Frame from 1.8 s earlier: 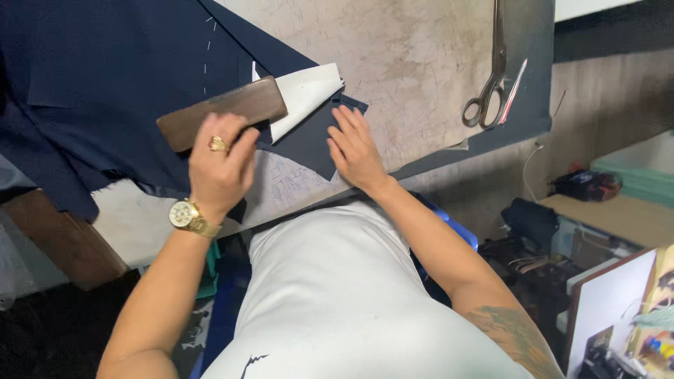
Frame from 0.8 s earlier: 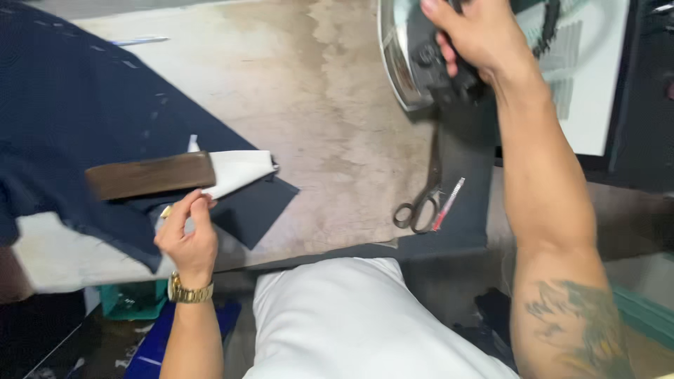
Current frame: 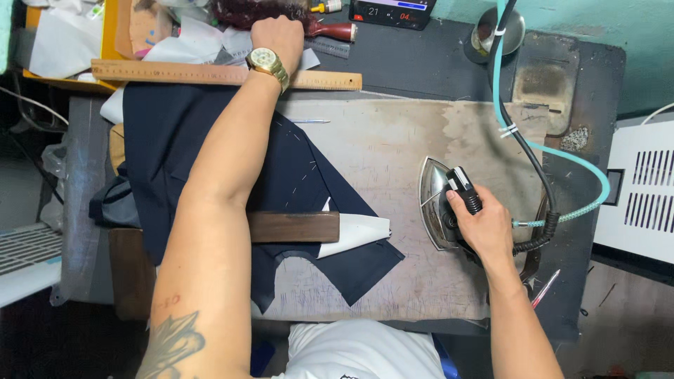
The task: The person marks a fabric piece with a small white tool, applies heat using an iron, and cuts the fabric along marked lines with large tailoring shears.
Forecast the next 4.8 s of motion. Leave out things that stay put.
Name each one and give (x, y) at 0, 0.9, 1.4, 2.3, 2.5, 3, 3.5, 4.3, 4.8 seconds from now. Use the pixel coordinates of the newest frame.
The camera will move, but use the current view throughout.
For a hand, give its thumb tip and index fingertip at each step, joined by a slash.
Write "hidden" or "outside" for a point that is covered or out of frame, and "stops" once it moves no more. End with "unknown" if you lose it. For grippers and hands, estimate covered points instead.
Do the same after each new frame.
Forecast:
steam iron with black handle: (455, 208) (455, 199) (454, 198) (458, 197) (461, 199) (457, 203) (455, 217) (435, 272) (462, 253)
thin white-tipped metal tool: hidden hidden hidden hidden hidden (376, 301) (375, 280) stops
dark red brush with wooden handle: (276, 15) (279, 27) (271, 25) (259, 41) (259, 41) hidden hidden hidden hidden
left hand: (288, 34)/(293, 43) (290, 48)/(294, 65) (302, 33)/(306, 37) (331, 17)/(319, 29) (356, 25)/(343, 23) (367, 299)/(355, 289) (367, 304)/(369, 290) (368, 300)/(366, 293) (362, 296)/(364, 292)
right hand: (451, 195)/(463, 191) (452, 184)/(464, 186) (450, 184)/(461, 186) (453, 182)/(462, 182) (457, 182)/(468, 175) (400, 298)/(393, 293) (484, 252)/(469, 242) (433, 276)/(440, 258) (451, 252)/(454, 248)

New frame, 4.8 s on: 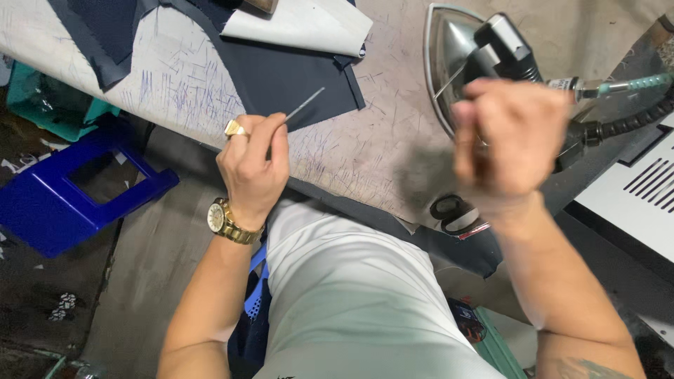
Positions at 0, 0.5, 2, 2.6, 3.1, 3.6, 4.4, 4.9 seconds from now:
steam iron with black handle: (490, 74) (490, 74) (490, 74) (490, 74) (490, 74) (490, 74) (407, 99) (419, 77)
thin white-tipped metal tool: (302, 106) (321, 100) (330, 102) (334, 104) (334, 108) stops
left hand: (276, 124)/(281, 118) (291, 120)/(304, 110) (304, 121)/(317, 113) (303, 121)/(318, 113) (304, 124)/(317, 117) (295, 126)/(315, 113) stops
right hand: (451, 102)/(461, 95) (358, 107)/(359, 110) (364, 138)/(370, 134) (352, 137)/(354, 128) (350, 139)/(353, 128) (540, 57)/(535, 70) (398, 144)/(433, 115) (396, 120)/(437, 100)

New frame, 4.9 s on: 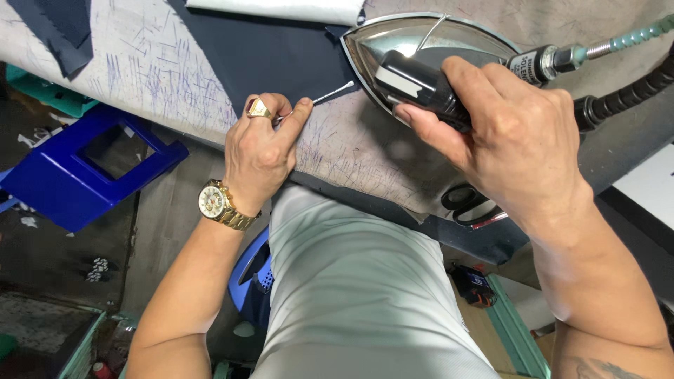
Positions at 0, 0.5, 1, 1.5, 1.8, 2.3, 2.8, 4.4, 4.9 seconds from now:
steam iron with black handle: (432, 74) (428, 95) (422, 80) (439, 100) (448, 106) (445, 101) (439, 101) (419, 83) (428, 97)
thin white-tipped metal tool: (329, 95) (307, 109) (327, 108) (323, 111) (336, 104) (309, 92) (316, 83) (313, 105) (314, 118)
left hand: (285, 113)/(306, 100) (286, 117)/(307, 103) (290, 117)/(307, 104) (279, 120)/(288, 110) (292, 116)/(303, 102) (285, 110)/(298, 95) (288, 104)/(302, 89) (286, 112)/(302, 100) unknown
right hand: (404, 110)/(458, 84) (409, 127)/(450, 105) (392, 118)/(438, 84) (409, 155)/(455, 119) (420, 165)/(459, 125) (425, 150)/(462, 116) (416, 141)/(455, 115) (392, 123)/(434, 86) (402, 145)/(444, 105)

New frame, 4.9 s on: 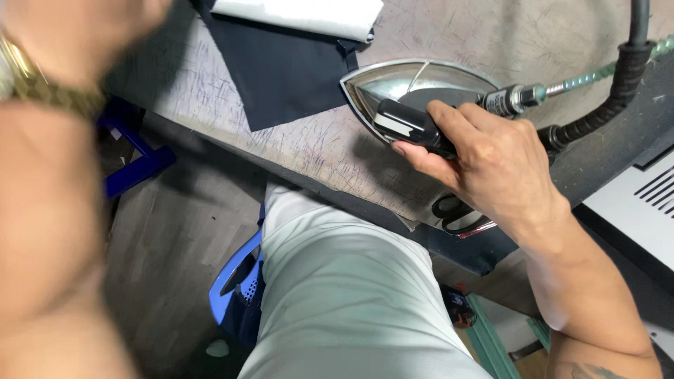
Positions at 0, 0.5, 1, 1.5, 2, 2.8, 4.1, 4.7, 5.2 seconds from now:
dark wooden pressing block: hidden outside (334, 94) (400, 154) (435, 151) (405, 182) (424, 152) (433, 148) (432, 146)
steam iron with black handle: (423, 107) (441, 132) (503, 126) (639, 67) (638, 38) stops
navy jacket panel with lining: (284, 65) (284, 65) (284, 65) (284, 65) (284, 65) hidden outside outside outside
thin white-tipped metal tool: (337, 110) (337, 121) (337, 132) (438, 194) hidden hidden hidden hidden hidden
right hand: (399, 150)/(438, 115) (399, 170)/(437, 145) (470, 157)/(493, 125) (572, 94)/(617, 59) (382, 146)/(399, 132) outside (374, 166)/(381, 162) (349, 126)/(359, 119) (405, 148)/(414, 141)

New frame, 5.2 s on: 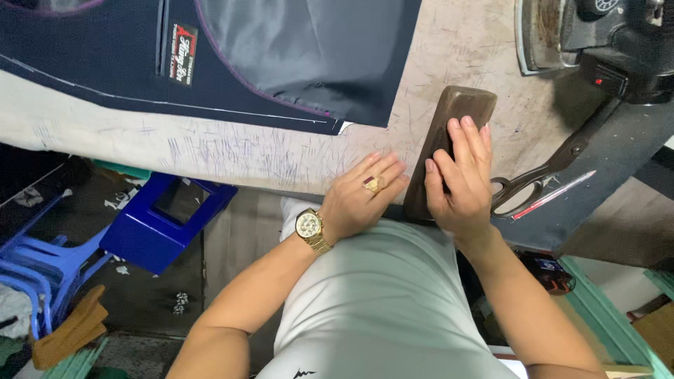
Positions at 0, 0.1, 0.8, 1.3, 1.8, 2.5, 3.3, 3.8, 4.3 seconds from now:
dark wooden pressing block: (451, 153) (452, 152) (446, 174) (446, 174) (446, 174) (446, 174) (446, 174) hidden hidden
navy jacket panel with lining: (190, 58) (190, 58) (190, 58) (190, 60) (178, 53) outside outside stops
large tailoring shears: (553, 163) (553, 163) (553, 163) (558, 161) (551, 186) (432, 203) (221, 199) (193, 175) (176, 161)
left hand: (396, 186)/(406, 177) (379, 183)/(386, 176) (343, 119)/(363, 108) (366, 111)/(358, 112) (243, 123)/(241, 98) (283, 103)/(317, 85) (307, 93)/(332, 86) (302, 110)/(323, 102) (293, 102)/(320, 115)
right hand: (425, 159)/(432, 151) (424, 159)/(431, 152) (469, 192)/(473, 189) (500, 190)/(530, 171) (518, 220)/(522, 206) (419, 250)/(421, 220) (177, 225)/(187, 202) (145, 203)/(149, 179) (117, 181)/(133, 153)

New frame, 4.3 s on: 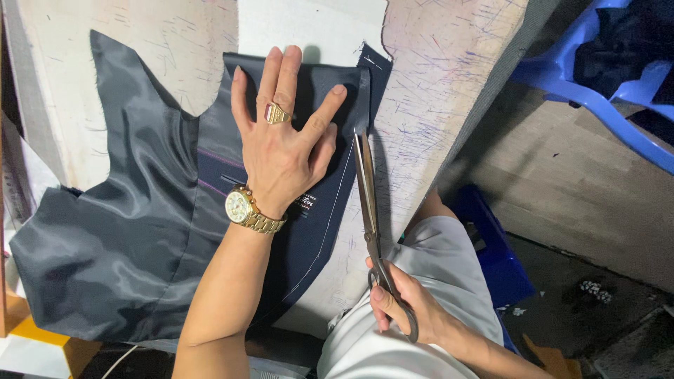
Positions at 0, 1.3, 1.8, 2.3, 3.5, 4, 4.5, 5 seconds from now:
navy jacket panel with lining: (200, 195) (200, 195) (200, 195) (200, 195) (200, 195) (200, 195) (200, 195) (194, 238)
large tailoring shears: (372, 240) (366, 224) (366, 218) (366, 219) (366, 199) (461, 211) (569, 215) outside
thin dark fabric offcut: hidden hidden hidden hidden hidden hidden (352, 213) (367, 237)
left hand: (330, 115)/(343, 86) (337, 115)/(351, 92) (338, 115)/(352, 91) (337, 114)/(352, 92) (339, 113)/(352, 90) (324, 114)/(351, 89) (369, 275)/(374, 255) (383, 147)/(349, 124)
right hand: (372, 290)/(360, 265) (360, 271)/(351, 255) (357, 267)/(351, 252) (355, 262)/(353, 254) (356, 249)/(352, 239) (440, 261)/(425, 244) (524, 255)/(513, 241) (640, 2)/(655, 19)

